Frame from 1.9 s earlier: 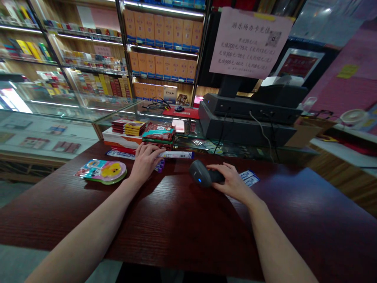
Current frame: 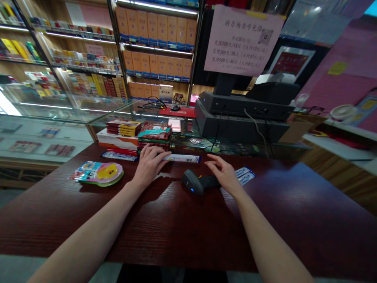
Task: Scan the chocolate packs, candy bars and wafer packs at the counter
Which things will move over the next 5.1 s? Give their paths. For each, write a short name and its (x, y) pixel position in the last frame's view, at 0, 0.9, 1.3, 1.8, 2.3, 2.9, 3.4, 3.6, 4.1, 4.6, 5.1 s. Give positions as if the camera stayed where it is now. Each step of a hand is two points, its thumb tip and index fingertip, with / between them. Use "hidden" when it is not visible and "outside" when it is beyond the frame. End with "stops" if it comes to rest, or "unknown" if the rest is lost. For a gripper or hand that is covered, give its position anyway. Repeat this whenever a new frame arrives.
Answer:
long blue and white candy bar: (181, 158) (187, 160) (189, 161) (190, 161) (188, 158) (188, 159) (186, 161) (183, 160) (152, 159) (125, 158) (115, 159)
left hand: (167, 160)/(170, 152) (172, 163)/(171, 151) (174, 164)/(175, 156) (170, 162)/(172, 160) (166, 159)/(170, 156) (170, 161)/(170, 155) (167, 162)/(170, 154) (163, 160)/(167, 153) (132, 158)/(137, 150) (105, 156)/(111, 150) (95, 161)/(103, 155)
right hand: (208, 163)/(207, 155) (206, 162)/(205, 163) (209, 161)/(207, 161) (211, 161)/(208, 160) (209, 162)/(205, 159) (206, 165)/(204, 156) (205, 166)/(203, 157) (202, 165)/(199, 157) (173, 164)/(171, 157) (145, 164)/(144, 158) (131, 165)/(132, 163)

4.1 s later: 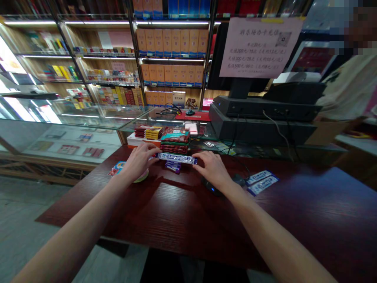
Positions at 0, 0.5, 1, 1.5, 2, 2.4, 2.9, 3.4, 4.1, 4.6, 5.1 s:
long blue and white candy bar: (176, 159) (152, 158) (142, 160) (143, 158) stops
left hand: (158, 158)/(161, 152) (135, 156)/(139, 151) (126, 160)/(131, 156) (128, 160)/(131, 159) (128, 158)/(131, 159) (127, 155)/(130, 154) (149, 151)/(151, 151) (175, 154)/(177, 154) (207, 159)/(210, 158) (234, 170)/(236, 169) (249, 180)/(251, 177)
right hand: (194, 164)/(192, 158) (168, 164)/(167, 159) (156, 165)/(156, 163) (156, 164)/(156, 164) (155, 166)/(156, 163) (158, 162)/(156, 163) (171, 162)/(168, 162) (193, 161)/(190, 159) (246, 170)/(240, 167) (266, 175)/(257, 171) (271, 181)/(264, 175)

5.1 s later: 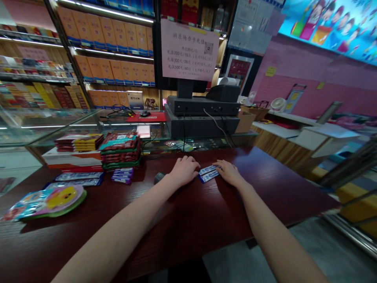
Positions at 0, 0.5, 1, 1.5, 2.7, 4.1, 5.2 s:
long blue and white candy bar: (208, 170) (216, 173) (220, 174) (216, 167) (173, 156) (161, 161) (165, 164)
left hand: (198, 173)/(199, 169) (203, 173)/(204, 172) (206, 171)/(207, 170) (203, 162)/(203, 162) (159, 159)/(163, 153) (146, 165)/(150, 159) (152, 169)/(153, 159)
right hand: (217, 168)/(212, 164) (223, 176)/(219, 172) (226, 177)/(223, 172) (221, 170)/(219, 166) (186, 157)/(183, 154) (178, 161)/(175, 160) (178, 159)/(178, 159)

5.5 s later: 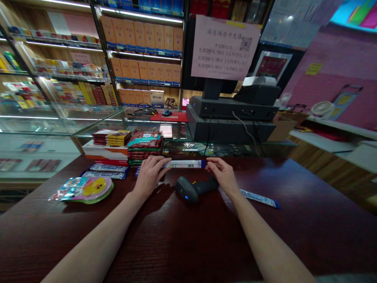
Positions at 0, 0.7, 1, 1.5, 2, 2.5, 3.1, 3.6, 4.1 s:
black handheld barcode scanner: (193, 189) (193, 190) (192, 190) (198, 177) (202, 175) (202, 175) (196, 187) stops
long blue and white candy bar: (185, 164) (174, 158) (173, 157) (171, 156) (170, 156) (171, 155) (171, 156) (174, 158) (185, 168)
left hand: (169, 168)/(170, 159) (160, 163)/(160, 154) (158, 162)/(159, 153) (157, 162)/(158, 152) (156, 161)/(157, 152) (156, 161)/(157, 153) (157, 162)/(157, 153) (160, 163)/(160, 155) (171, 170)/(173, 161)
right hand: (208, 162)/(206, 160) (200, 200)/(192, 178) (199, 197)/(191, 182) (203, 186)/(198, 172) (207, 184)/(203, 172) (207, 185)/(203, 173) (202, 195)/(197, 181) (203, 191)/(197, 174) (205, 167)/(198, 167)

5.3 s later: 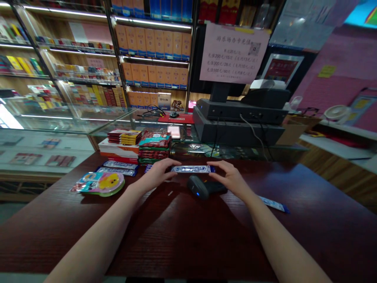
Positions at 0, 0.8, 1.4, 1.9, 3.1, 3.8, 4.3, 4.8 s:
long blue and white candy bar: (192, 169) (145, 162) (115, 164) (114, 165) (118, 164) stops
left hand: (177, 172)/(182, 165) (129, 164)/(134, 158) (100, 165)/(104, 160) (100, 166)/(99, 165) (104, 164)/(107, 163) (113, 156)/(116, 152) (160, 158)/(162, 155) (197, 163)/(199, 162)
right hand: (210, 173)/(207, 164) (166, 167)/(161, 159) (137, 166)/(134, 166) (133, 169)/(129, 169) (135, 168)/(134, 170) (146, 169)/(144, 171) (189, 166)/(183, 164) (224, 172)/(217, 169)

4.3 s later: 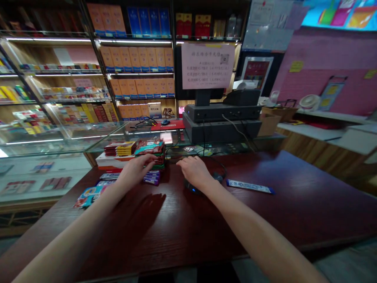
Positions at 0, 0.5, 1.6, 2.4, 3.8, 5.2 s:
long blue and white candy bar: (250, 186) (250, 186) (241, 184) (239, 177) (202, 164) (191, 167)
left hand: (155, 162)/(157, 160) (189, 162)/(191, 161) (232, 186)/(231, 177) (232, 172)/(231, 171) (187, 161)/(189, 161) (181, 169)/(184, 161)
right hand: (182, 166)/(177, 165) (215, 167)/(209, 166) (237, 169)/(232, 168) (238, 167)/(233, 166) (217, 169)/(213, 164) (200, 163)/(202, 170)

